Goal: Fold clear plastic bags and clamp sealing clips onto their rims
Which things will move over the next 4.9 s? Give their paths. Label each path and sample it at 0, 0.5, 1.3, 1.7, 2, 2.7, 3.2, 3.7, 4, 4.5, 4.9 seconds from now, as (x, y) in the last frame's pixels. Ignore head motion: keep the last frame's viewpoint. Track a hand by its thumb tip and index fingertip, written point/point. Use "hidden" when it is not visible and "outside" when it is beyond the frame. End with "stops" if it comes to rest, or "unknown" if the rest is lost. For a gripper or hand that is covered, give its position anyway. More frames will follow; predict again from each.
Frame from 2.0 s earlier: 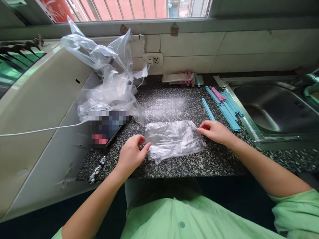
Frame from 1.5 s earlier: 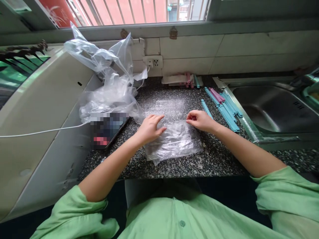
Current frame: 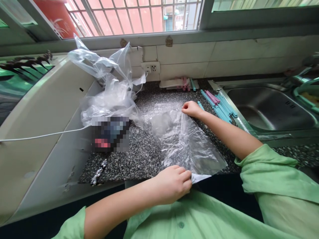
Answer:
clear plastic bag: (187, 145) (186, 150) (175, 131) (179, 127) (177, 128) (176, 130) (177, 141) (171, 131) (173, 128) (171, 128) (174, 129)
left hand: (192, 194)/(190, 185) (166, 115)/(163, 114) (159, 108)/(160, 104) (171, 128)/(172, 124) (170, 138)/(172, 133) (161, 152)/(166, 152) (158, 157)/(165, 156) (156, 117)/(154, 120) (156, 113)/(154, 115) (154, 132)/(142, 120) (160, 139)/(158, 127)
right hand: (183, 112)/(182, 112) (181, 109)/(177, 107) (185, 99)/(184, 101) (188, 97)/(188, 96) (185, 119)/(185, 120) (202, 148)/(200, 149) (196, 148)/(189, 142) (196, 135)/(194, 136) (195, 133)/(192, 130) (193, 128)/(194, 133) (196, 130)/(197, 132)

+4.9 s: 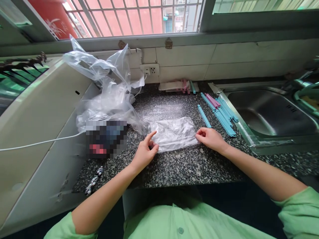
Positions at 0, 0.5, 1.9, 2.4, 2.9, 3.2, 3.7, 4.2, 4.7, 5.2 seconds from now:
clear plastic bag: (173, 134) (171, 133) (177, 164) (178, 162) (169, 143) (168, 144) (167, 144) (163, 144) (162, 142) (167, 142)
left hand: (158, 145)/(156, 132) (167, 158)/(169, 149) (161, 167)/(168, 166) (159, 163)/(162, 165) (156, 160)/(157, 164) (157, 165)/(158, 158) (159, 163)/(161, 159) (162, 156)/(160, 145) (160, 129)/(157, 133) (165, 122)/(163, 127)
right hand: (195, 135)/(196, 137) (192, 144)/(192, 144) (192, 151)/(185, 148) (190, 152)/(188, 152) (183, 139)/(185, 143) (185, 136)/(185, 137) (182, 152)/(182, 149) (175, 147)/(177, 150) (183, 148)/(184, 150) (179, 128)/(180, 127)

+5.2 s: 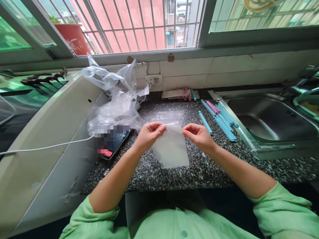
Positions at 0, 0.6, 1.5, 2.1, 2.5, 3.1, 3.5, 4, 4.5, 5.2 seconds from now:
clear plastic bag: (171, 145) (172, 134) (178, 142) (177, 134) (180, 144) (178, 142) (177, 141) (175, 139) (166, 143) (169, 144)
left hand: (169, 127)/(167, 132) (161, 132)/(158, 118) (166, 144)/(170, 143) (171, 142)/(169, 123) (166, 153)/(170, 153) (164, 144)/(166, 134) (166, 148)/(167, 141) (164, 139)/(166, 139) (158, 125)/(157, 127) (157, 125)/(163, 125)
right hand: (182, 132)/(182, 132) (185, 132)/(184, 134) (184, 149)/(183, 143) (187, 138)/(186, 139) (196, 149)/(194, 150) (191, 138)/(191, 137) (189, 144)/(190, 143) (183, 143)/(183, 138) (177, 151)/(179, 154) (176, 152)/(179, 156)

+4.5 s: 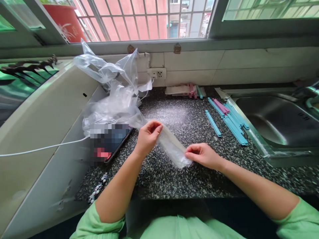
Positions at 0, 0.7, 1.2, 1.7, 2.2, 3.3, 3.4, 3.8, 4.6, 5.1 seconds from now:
clear plastic bag: (172, 146) (176, 149) (183, 163) (183, 159) (175, 150) (171, 149) stops
pink sealing clip: (222, 106) (222, 106) (222, 106) (222, 106) (219, 104) (182, 130) (179, 133) (177, 137) stops
left hand: (163, 126)/(162, 128) (164, 128)/(170, 126) (192, 150)/(189, 151) (193, 149)/(190, 151) (182, 140)/(180, 143) (177, 138)/(176, 137) (178, 138)/(177, 138) (177, 134)/(174, 137) (179, 139)/(177, 138) (178, 141)/(176, 138)
right hand: (185, 155)/(186, 159) (183, 157)/(187, 161) (189, 143)/(191, 145) (190, 139)/(192, 142) (219, 108)/(220, 108) (187, 133)/(187, 135) (185, 135)/(184, 138) (187, 134)/(183, 140) (187, 142)/(187, 143) (188, 141)/(187, 140)

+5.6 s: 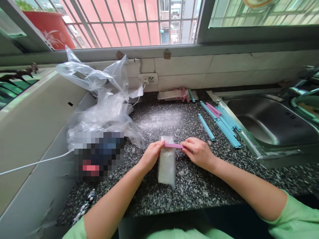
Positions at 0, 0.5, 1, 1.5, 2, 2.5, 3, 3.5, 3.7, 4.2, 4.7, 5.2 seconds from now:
clear plastic bag: (167, 163) (168, 163) (165, 162) (160, 159) (161, 160) (161, 159) (168, 163) (169, 165) (168, 163) (165, 161) (165, 160) (168, 165)
pink sealing clip: (173, 145) (172, 147) (170, 145) (182, 142) (184, 140) (184, 141) (192, 133) (185, 143) (184, 144) (182, 145) (180, 144) (167, 150)
left hand: (166, 141)/(167, 150) (165, 141)/(166, 150) (163, 138)/(165, 147) (155, 136)/(155, 142) (154, 136)/(157, 141) (155, 135)/(157, 142) (172, 151)/(171, 149) (175, 152)/(176, 147) (173, 149)/(173, 146) (169, 143)/(169, 144) (170, 144)/(169, 145) (174, 150)/(170, 150)
right hand: (183, 148)/(180, 146) (183, 147)/(178, 146) (183, 146)/(178, 144) (184, 143)/(182, 142) (186, 143)/(186, 138) (182, 144)/(182, 140) (188, 135)/(189, 132) (182, 146)/(182, 143) (182, 146)/(182, 143) (181, 147)/(181, 144) (184, 148)/(185, 145) (184, 151)/(181, 148)

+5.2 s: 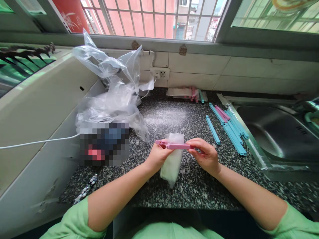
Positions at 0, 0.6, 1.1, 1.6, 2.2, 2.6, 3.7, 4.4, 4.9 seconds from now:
clear plastic bag: (172, 161) (175, 165) (179, 162) (176, 161) (175, 162) (179, 152) (174, 153) (168, 156) (181, 118)
pink sealing clip: (174, 145) (176, 149) (180, 146) (177, 143) (178, 144) (183, 135) (175, 136) (175, 141) (188, 111)
left hand: (180, 147)/(174, 147) (183, 152)/(180, 152) (183, 151)/(180, 150) (177, 143)/(174, 145) (177, 142)/(172, 147) (182, 153)/(174, 160) (172, 137)/(170, 141) (172, 137)/(169, 139) (176, 126)/(177, 125)
right hand: (189, 150)/(187, 146) (186, 147)/(185, 146) (188, 143)/(189, 144) (185, 144)/(185, 142) (183, 147)/(183, 146) (189, 141)/(189, 141) (183, 147)/(183, 149) (183, 145)/(182, 144) (192, 120)/(193, 120)

